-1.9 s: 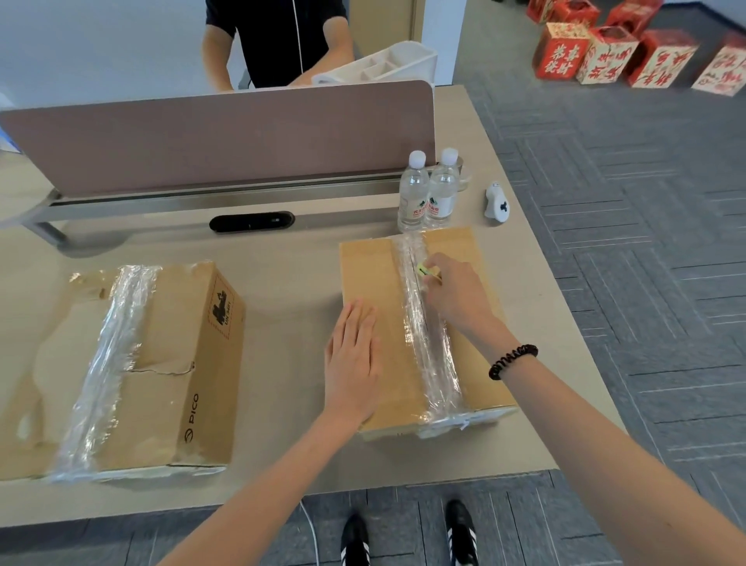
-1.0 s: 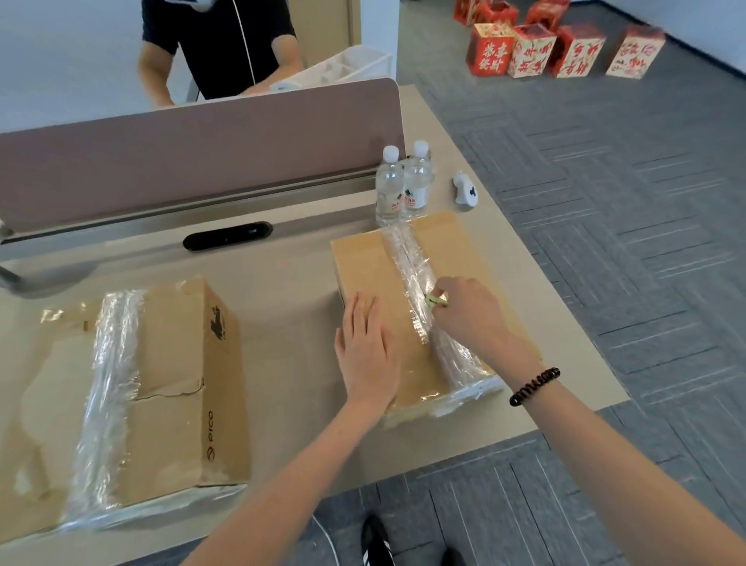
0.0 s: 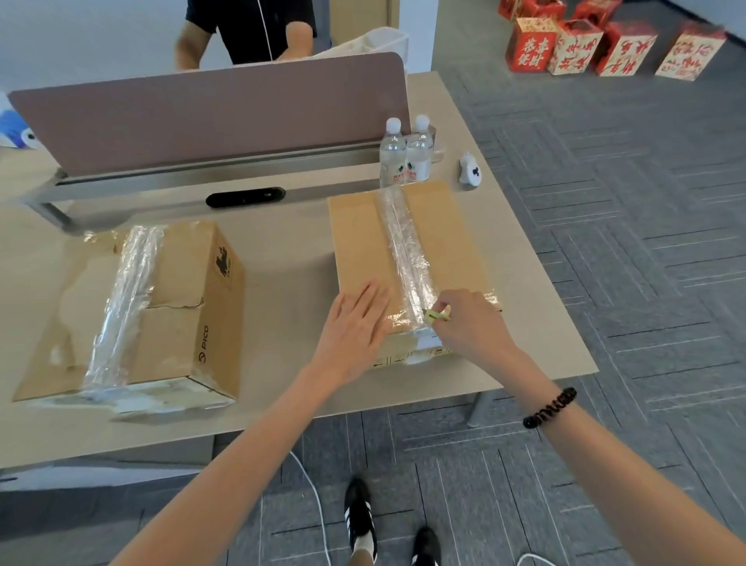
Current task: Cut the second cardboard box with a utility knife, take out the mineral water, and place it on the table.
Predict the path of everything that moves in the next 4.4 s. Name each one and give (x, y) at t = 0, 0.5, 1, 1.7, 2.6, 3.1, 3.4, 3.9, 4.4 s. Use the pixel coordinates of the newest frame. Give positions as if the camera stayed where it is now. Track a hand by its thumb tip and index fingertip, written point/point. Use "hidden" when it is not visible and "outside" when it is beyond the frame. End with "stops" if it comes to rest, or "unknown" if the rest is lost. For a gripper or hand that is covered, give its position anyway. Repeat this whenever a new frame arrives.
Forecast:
yellow utility knife: (437, 315) (446, 381) (451, 334) (431, 345) (438, 342) (444, 333) (462, 331) (470, 316) (451, 254)
left hand: (386, 319)/(385, 287) (388, 319)/(384, 284) (395, 326)/(368, 284) (388, 318)/(350, 302) (388, 318)/(353, 297) (390, 320)/(357, 295) (388, 321)/(353, 297) (397, 320)/(362, 282) (373, 270)/(359, 276)
right hand: (441, 318)/(435, 312) (448, 383)/(437, 370) (460, 337)/(464, 345) (434, 348)/(438, 345) (439, 346)/(445, 346) (450, 341)/(456, 345) (462, 338)/(467, 334) (475, 317)/(476, 318) (457, 250)/(449, 255)

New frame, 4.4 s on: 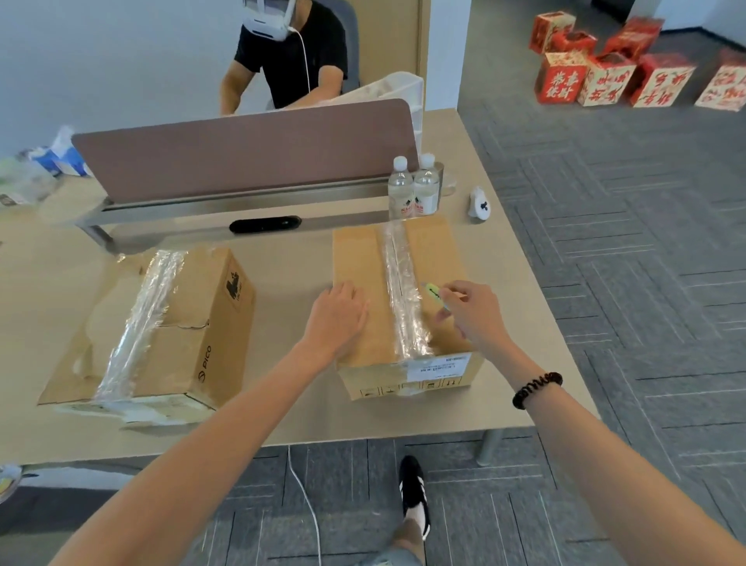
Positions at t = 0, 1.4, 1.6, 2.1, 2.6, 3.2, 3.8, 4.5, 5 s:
yellow utility knife: (437, 293) (390, 212) (388, 213) (386, 213) (386, 213) (406, 201) (404, 207) (400, 211) (411, 212)
plain taped cardboard box with white label: (403, 303) (398, 293) (397, 290) (398, 286) (397, 280) (397, 280) (397, 271) stops
left hand: (364, 303)/(353, 308) (383, 237)/(366, 226) (382, 237)/(365, 226) (385, 234)/(365, 225) (386, 234)/(366, 222) (384, 234)/(366, 223) (387, 222)/(378, 221) stops
right hand: (443, 289)/(435, 293) (397, 209)/(392, 211) (395, 211)/(390, 213) (391, 210)/(386, 213) (393, 209)/(388, 212) (412, 198)/(407, 199) (411, 202)/(405, 206) (406, 207)/(400, 209) (418, 208)/(413, 211)

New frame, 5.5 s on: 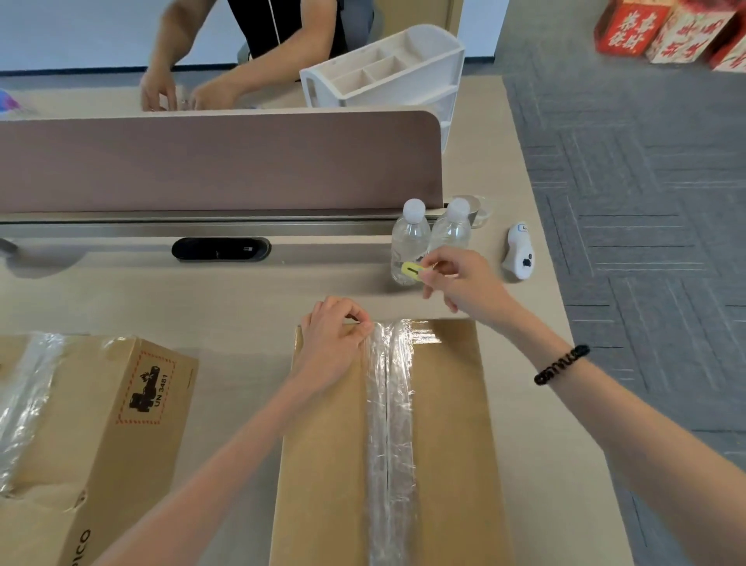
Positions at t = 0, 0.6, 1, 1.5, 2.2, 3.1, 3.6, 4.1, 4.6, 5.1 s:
yellow utility knife: (415, 271) (422, 292) (417, 333) (398, 347) (387, 349) (414, 335) (410, 346) (400, 359) (482, 333) (499, 379)
plain taped cardboard box with white label: (389, 443) (397, 451) (393, 456) (390, 457) (390, 453) (393, 466) (375, 489) (378, 465) (395, 469) (396, 472)
left hand: (369, 323)/(368, 327) (373, 319)/(369, 323) (370, 321)/(367, 325) (369, 332)/(351, 314) (363, 331)/(344, 316) (355, 326)/(334, 310) (256, 293)/(265, 299) (233, 362)/(221, 333) (317, 350)/(277, 338) (308, 346)/(306, 339)
right hand: (424, 273)/(424, 273) (423, 293)/(423, 287) (422, 342)/(413, 343) (407, 358)/(399, 366) (401, 357)/(406, 371) (417, 340)/(413, 347) (417, 343)/(410, 348) (419, 358)/(406, 363) (495, 333)/(480, 332) (514, 388)/(513, 377)

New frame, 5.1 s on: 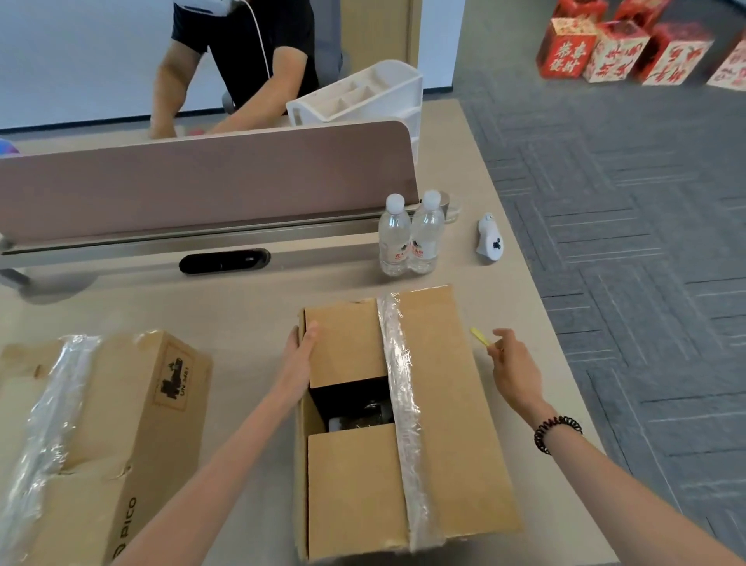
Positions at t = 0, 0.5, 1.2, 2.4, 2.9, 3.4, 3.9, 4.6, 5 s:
yellow utility knife: (481, 338) (482, 363) (488, 377) (488, 377) (482, 364) (479, 266) (400, 265) (397, 271) (400, 273)
plain taped cardboard box with white label: (402, 425) (401, 425) (402, 423) (397, 423) (400, 419) (394, 422) (383, 421) (385, 403) (385, 400)
left hand: (316, 321)/(311, 323) (314, 323)/(312, 324) (313, 321)/(306, 325) (309, 323)/(278, 309) (374, 323)/(367, 335) (411, 324)/(385, 347) (402, 332)/(389, 342) (406, 330)/(407, 324) (409, 330)/(411, 321)
right hand: (495, 346)/(494, 338) (486, 365)/(491, 350) (375, 332)/(379, 292) (433, 290)/(441, 270) (482, 371)/(487, 364) (486, 280)/(478, 275) (407, 264)/(405, 271) (399, 269)/(399, 274) (405, 259)/(399, 272)

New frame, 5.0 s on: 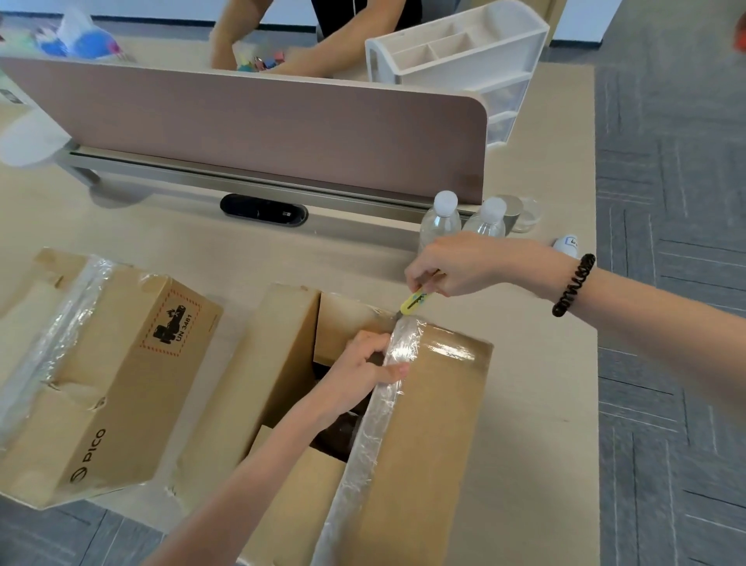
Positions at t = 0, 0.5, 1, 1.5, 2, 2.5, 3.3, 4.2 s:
yellow utility knife: (415, 300) (423, 304) (441, 314) (479, 319) (528, 392) (515, 429) (505, 537) hidden
plain taped cardboard box with white label: (350, 436) (347, 434) (340, 430) (339, 437) (335, 446) (338, 455) (350, 453) (337, 515)
left hand: (407, 366)/(413, 356) (409, 367)/(410, 360) (402, 368)/(395, 363) (408, 368)/(402, 362) (414, 367)/(414, 365) (416, 367)/(411, 372) (303, 444)/(317, 431) (200, 546)/(228, 552)
right hand: (433, 279)/(421, 292) (445, 286)/(437, 297) (452, 306)/(443, 313) (479, 319)/(485, 324) (536, 398)/(536, 399) (519, 452)/(530, 420) (344, 471)/(365, 442) outside

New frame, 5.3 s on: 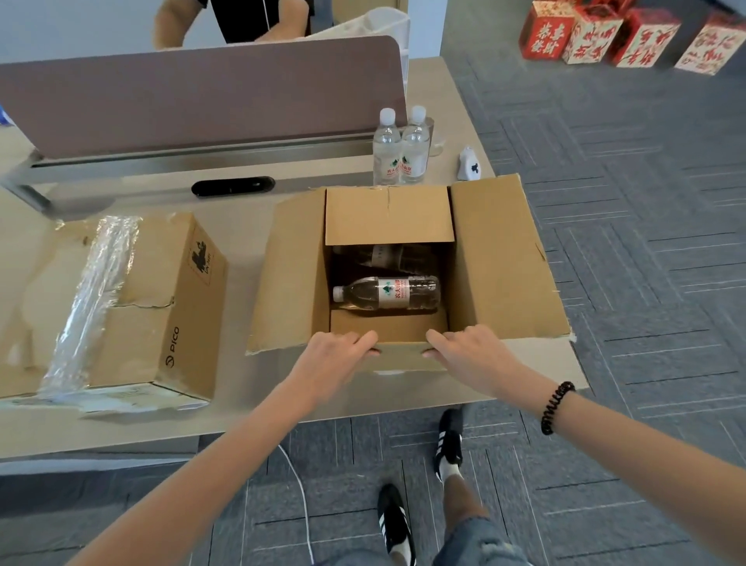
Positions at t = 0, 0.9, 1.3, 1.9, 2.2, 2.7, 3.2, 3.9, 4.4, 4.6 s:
plain taped cardboard box with white label: (393, 282) (390, 291) (394, 295) (394, 295) (398, 289) (397, 267) (392, 273) stops
left hand: (372, 358)/(362, 347) (370, 354)/(363, 348) (350, 328)/(362, 313) (356, 282)/(367, 254) (353, 237)/(365, 214) (364, 191)/(370, 158) (372, 190)/(375, 187) (368, 190)/(369, 192) (355, 198)/(362, 180) (357, 247)/(369, 227)
right hand: (424, 348)/(437, 337) (431, 357)/(436, 344) (425, 316)/(420, 307) (414, 265)/(416, 243) (428, 229)/(420, 208) (430, 180)/(418, 161) (393, 193)/(402, 187) (400, 204)/(410, 197) (421, 189)/(413, 177) (436, 187)/(424, 176)

